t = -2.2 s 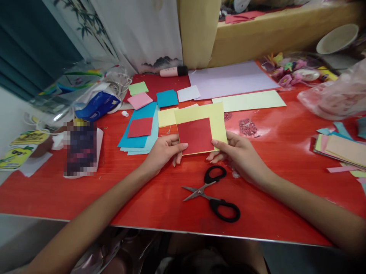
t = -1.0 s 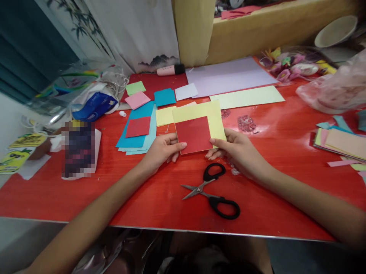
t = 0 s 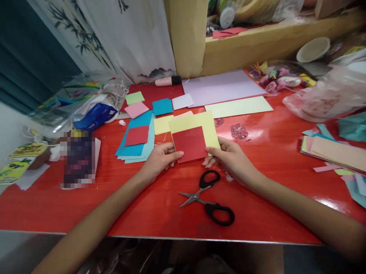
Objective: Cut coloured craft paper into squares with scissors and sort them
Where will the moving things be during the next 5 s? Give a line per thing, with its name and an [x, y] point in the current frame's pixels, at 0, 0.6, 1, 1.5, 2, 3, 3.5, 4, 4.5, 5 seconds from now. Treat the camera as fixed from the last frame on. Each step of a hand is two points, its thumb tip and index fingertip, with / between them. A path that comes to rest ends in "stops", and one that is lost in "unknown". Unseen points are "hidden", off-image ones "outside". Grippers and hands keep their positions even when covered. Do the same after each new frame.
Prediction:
paper stack topped with red square: [192, 140] [192, 140] [187, 144] [176, 134] [172, 133] [161, 129] [166, 134] [168, 135] stops
black-handled scissors: [204, 198] [204, 198] [204, 198] [204, 198] [215, 166] [213, 165] [208, 162] [207, 163] stops
left hand: [186, 153]/[181, 156] [188, 154]/[188, 150] [194, 160]/[196, 160] [183, 146]/[183, 152] [180, 144]/[181, 151] [172, 142]/[174, 154] [175, 149]/[177, 161] [178, 149]/[179, 164] stops
right hand: [203, 148]/[204, 146] [205, 148]/[204, 146] [204, 152]/[202, 150] [221, 201]/[211, 177] [222, 181]/[203, 155] [205, 182]/[198, 164] [202, 172]/[190, 157] [202, 176]/[188, 163] [201, 175]/[188, 161] [200, 172]/[195, 169]

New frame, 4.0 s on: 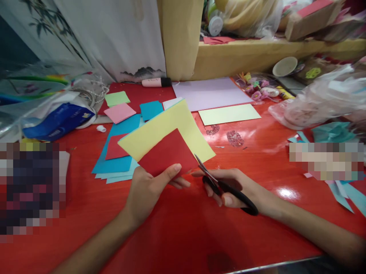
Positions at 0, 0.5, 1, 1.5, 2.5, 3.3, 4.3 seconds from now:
paper stack topped with red square: [167, 148] [169, 149] [169, 149] [168, 149] [172, 150] [176, 154] [182, 158]
left hand: [180, 165]/[183, 183] [182, 165]/[184, 183] [182, 166]/[183, 182] [182, 165]/[183, 182] [184, 168]/[185, 182] [189, 171]/[186, 184] [194, 176]/[189, 193]
right hand: [220, 203]/[191, 180] [218, 202]/[190, 177] [215, 197]/[199, 186] [209, 199]/[201, 190] [204, 198]/[196, 188] [201, 200]/[202, 191] [199, 198]/[212, 197]

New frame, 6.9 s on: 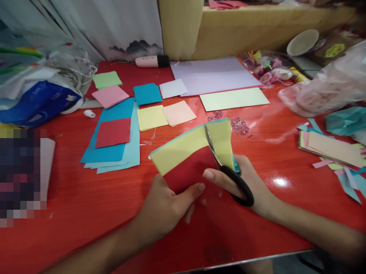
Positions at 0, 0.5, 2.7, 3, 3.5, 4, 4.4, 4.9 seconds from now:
paper stack topped with red square: [189, 161] [191, 164] [181, 160] [182, 159] [182, 160] [183, 161] [183, 161] [188, 170]
black-handled scissors: [223, 167] [225, 167] [351, 137] outside [270, 99] [271, 115] [273, 126] [266, 123]
blue and yellow paper strips: hidden hidden [277, 127] [277, 127] [277, 127] [289, 134] [300, 139] [297, 133]
left hand: [206, 182]/[200, 202] [207, 186]/[201, 204] [199, 178]/[192, 197] [198, 178]/[192, 197] [198, 180]/[190, 197] [198, 181]/[190, 198] [199, 180]/[191, 199] [198, 190]/[187, 205]
right hand: [197, 175]/[225, 179] [200, 176]/[233, 176] [343, 143]/[349, 133] outside [275, 104]/[271, 94] unknown

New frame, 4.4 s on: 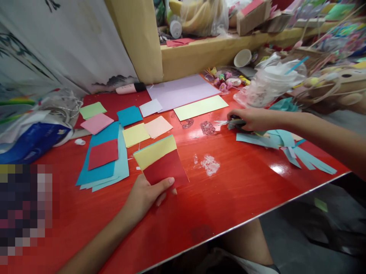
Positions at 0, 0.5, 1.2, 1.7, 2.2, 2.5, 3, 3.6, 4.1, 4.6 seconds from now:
paper stack topped with red square: [162, 164] [166, 170] [159, 147] [145, 150] [116, 141] [131, 145] [133, 148] [134, 149] [136, 151] [140, 153]
black-handled scissors: [233, 123] [222, 123] [189, 121] [176, 140] [179, 164] [180, 164] [175, 164] stops
left hand: [175, 176]/[173, 193] [175, 184]/[170, 198] [149, 162]/[147, 173] [155, 158]/[159, 167] [131, 146]/[137, 152] [143, 153]/[148, 160] [145, 156]/[150, 162] [146, 156]/[152, 165] [150, 157]/[155, 169] [152, 159]/[155, 173]

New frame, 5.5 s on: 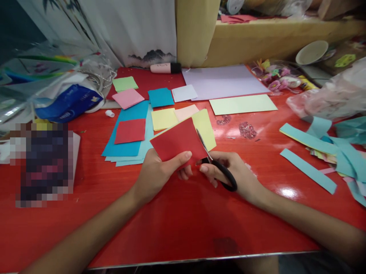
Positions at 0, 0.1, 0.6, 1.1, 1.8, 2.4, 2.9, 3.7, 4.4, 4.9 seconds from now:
paper stack topped with red square: [181, 140] [182, 140] [183, 143] [185, 146] [187, 149] [188, 148] [172, 135] [197, 152] [204, 147] [190, 140]
black-handled scissors: [213, 161] [213, 160] [213, 159] [213, 158] [214, 154] [214, 155] [216, 156] [215, 170] stops
left hand: [192, 152]/[190, 171] [192, 152]/[190, 171] [194, 154]/[191, 171] [196, 155]/[192, 171] [199, 157]/[195, 176] [200, 159]/[196, 176] [178, 141]/[178, 158] [200, 161]/[193, 170] [185, 145]/[182, 130] [172, 141]/[172, 128]
right hand: [196, 170]/[206, 176] [196, 169]/[207, 176] [194, 167]/[213, 176] [193, 165]/[214, 174] [192, 159]/[211, 174] [192, 161]/[214, 180] [200, 161]/[205, 155] [203, 159]/[208, 168] [206, 152]/[205, 155] [217, 139]/[214, 143]

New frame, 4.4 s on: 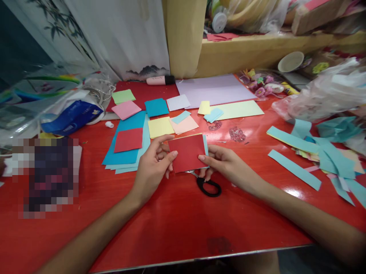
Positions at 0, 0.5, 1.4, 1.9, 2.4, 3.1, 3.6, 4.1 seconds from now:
paper stack topped with red square: [188, 153] [178, 147] [195, 152] stops
small blue and yellow paper scraps: [210, 112] [210, 112] [210, 112] [210, 112] [215, 112] [223, 113] [342, 140] outside
small light blue paper scrap: [181, 117] [181, 117] [205, 103] [209, 103] hidden hidden hidden hidden
left hand: [177, 152]/[175, 137] [167, 148]/[167, 136] [197, 104]/[198, 105] [208, 111]/[200, 103] unknown
right hand: [196, 157]/[197, 160] [207, 144]/[205, 148] [220, 138]/[212, 138] [217, 139]/[210, 141] [215, 143]/[209, 143] [214, 143]/[210, 142] [216, 144]/[211, 146] [216, 145]/[210, 145]

